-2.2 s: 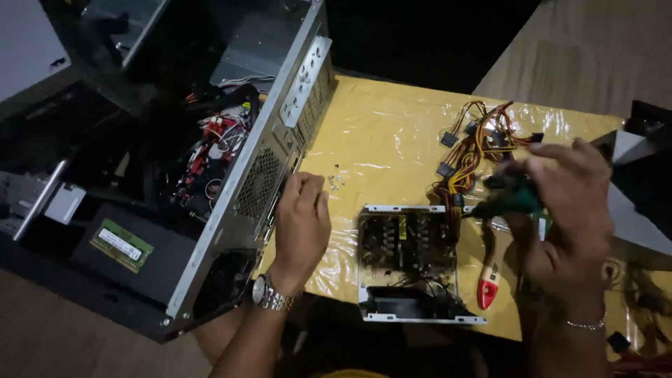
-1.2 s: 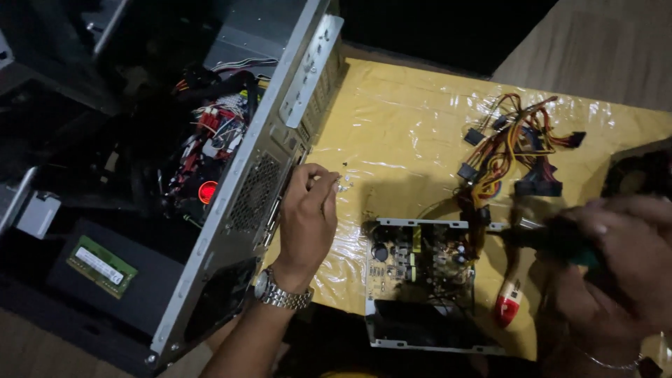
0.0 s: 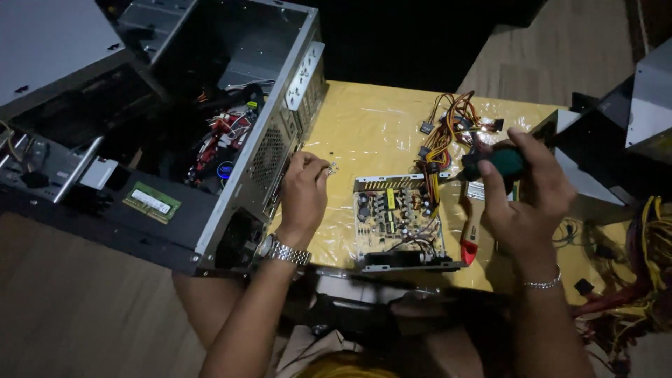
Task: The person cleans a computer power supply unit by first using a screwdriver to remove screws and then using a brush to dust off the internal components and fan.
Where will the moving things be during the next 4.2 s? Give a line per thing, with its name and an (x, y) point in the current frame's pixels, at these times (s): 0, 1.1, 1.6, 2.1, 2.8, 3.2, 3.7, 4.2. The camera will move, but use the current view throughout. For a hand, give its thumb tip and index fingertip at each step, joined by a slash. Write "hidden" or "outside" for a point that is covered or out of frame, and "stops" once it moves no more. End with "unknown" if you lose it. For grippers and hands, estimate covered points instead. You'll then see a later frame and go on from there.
green-handled screwdriver: (489, 165) (572, 316) (612, 344) (560, 293) (547, 284) (541, 289) (532, 258) (512, 246)
small metal screw: hidden hidden hidden hidden (389, 242) (397, 242) (393, 241) (378, 229)
left hand: (325, 172)/(328, 163) (324, 171)/(325, 168) (330, 218)/(331, 211) (374, 247)/(382, 239) (387, 248)/(398, 240) (395, 246)/(402, 241) (390, 245)/(399, 240) (388, 254)/(382, 210)
right hand: (483, 158)/(511, 132) (615, 322)/(593, 317) (616, 312)/(623, 314) (588, 286)/(630, 293) (652, 322)/outside (638, 326)/outside (604, 262)/(662, 239) (569, 251)/(660, 222)

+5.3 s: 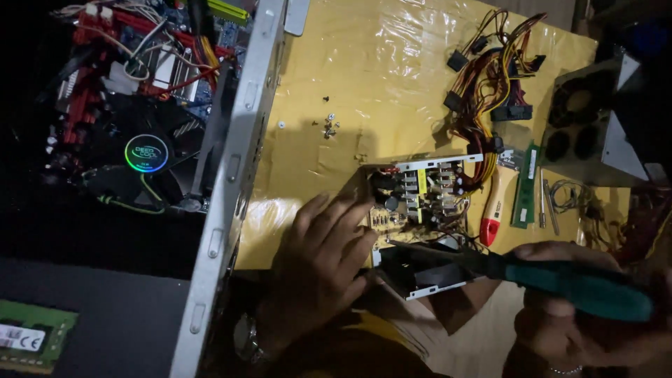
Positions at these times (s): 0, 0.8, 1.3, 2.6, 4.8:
green-handled screwdriver: (514, 270) (502, 257) (502, 263) (467, 282) hidden
small metal screw: (387, 240) (378, 229) (392, 237) hidden hidden
left hand: (374, 270)/(373, 232) (372, 250)/(372, 246) (376, 247)/(374, 230) (372, 262)/(376, 231) unknown
right hand: (654, 307)/(543, 262) (556, 271)/(637, 261) (631, 257)/(519, 246) (484, 315)/(534, 268) (493, 303)/(462, 238)

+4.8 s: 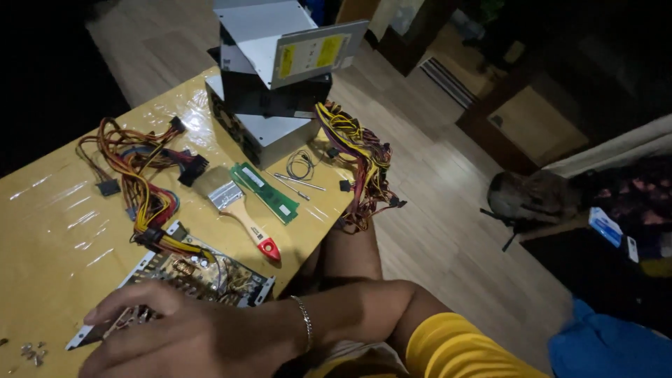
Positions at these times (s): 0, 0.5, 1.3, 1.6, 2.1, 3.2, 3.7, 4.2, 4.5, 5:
green-handled screwdriver: hidden hidden outside outside outside outside (194, 354) (216, 350) outside outside
right hand: outside outside outside outside outside outside/(131, 371) (210, 318)/(204, 325) (220, 357)/(216, 290) outside outside

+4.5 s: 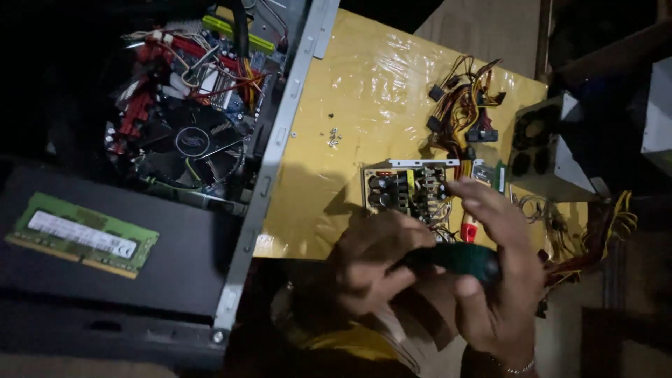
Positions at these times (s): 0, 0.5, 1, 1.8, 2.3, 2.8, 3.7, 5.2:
green-handled screwdriver: (441, 257) (436, 247) (438, 255) (476, 242) (486, 248) (508, 245) (464, 236) (523, 298)
left hand: (425, 260)/(434, 242) (421, 273)/(428, 228) (427, 267)/(440, 240) (402, 253)/(407, 217) (349, 194)/(347, 174) (337, 169)/(336, 153) (347, 137)/(338, 144) (389, 261)/(393, 256)
right hand: (466, 268)/(467, 203) (440, 259)/(480, 228) (429, 256)/(472, 245) (455, 241)/(511, 213) (458, 240)/(506, 218) (519, 258)/(559, 200) (500, 241)/(514, 222) (574, 317)/(602, 284)

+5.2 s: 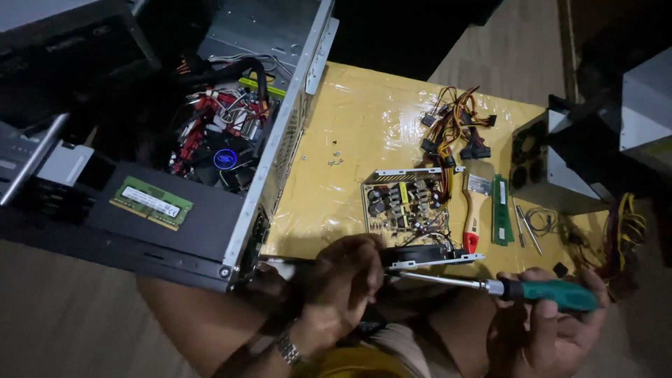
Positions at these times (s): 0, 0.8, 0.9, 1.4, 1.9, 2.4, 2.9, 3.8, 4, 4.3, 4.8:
green-handled screwdriver: (504, 289) (536, 300) (538, 301) (520, 285) (518, 289) (508, 283) (529, 268) (413, 166) (403, 169) (396, 165) (382, 161)
small metal screw: hidden (400, 244) (402, 246) (405, 255) (404, 255) (402, 258) (411, 241) hidden hidden hidden hidden
left hand: (370, 249)/(378, 250) (397, 241)/(412, 245) (399, 243)/(415, 246) (400, 256)/(413, 255) (400, 258)/(413, 257) (401, 269)/(401, 254) (395, 266)/(392, 234) (381, 239)/(365, 211) stops
right hand: (547, 300)/(582, 274) (584, 318)/(662, 319) (583, 316)/(658, 316) (564, 295)/(597, 287) (557, 304)/(605, 282) (549, 297)/(571, 276) (568, 287)/(619, 258) (422, 179)/(454, 132) (415, 182)/(441, 138) (408, 177)/(431, 131) (397, 175)/(408, 128)

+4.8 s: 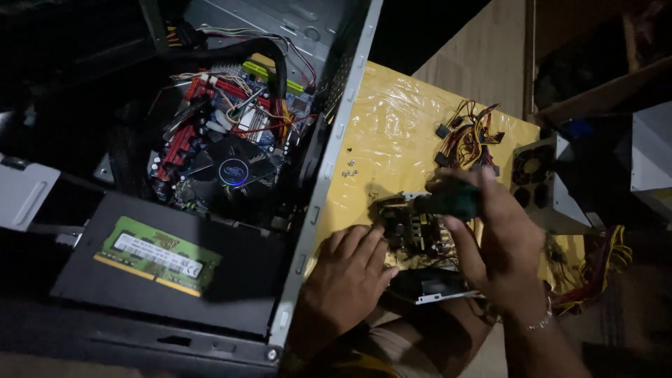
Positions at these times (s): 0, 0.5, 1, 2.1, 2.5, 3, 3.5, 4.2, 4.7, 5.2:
green-handled screwdriver: (436, 202) (451, 195) (454, 192) (447, 194) (452, 189) (440, 192) (441, 189) (444, 190) (445, 191) (442, 220)
left hand: (399, 269)/(386, 241) (429, 219)/(429, 193) (441, 210)/(445, 181) (439, 211)/(439, 170) (444, 205)/(451, 171) (437, 211)/(431, 174) (423, 208)/(417, 170) (425, 208)/(440, 195) (421, 206)/(418, 206) (411, 241)/(394, 194)
right hand: (444, 215)/(485, 176) (442, 204)/(465, 170) (449, 208)/(470, 167) (456, 211)/(468, 166) (460, 209)/(481, 166) (445, 210)/(455, 168) (448, 206)/(463, 164) (438, 213)/(446, 169) (442, 213)/(444, 167) (435, 222)/(435, 198)

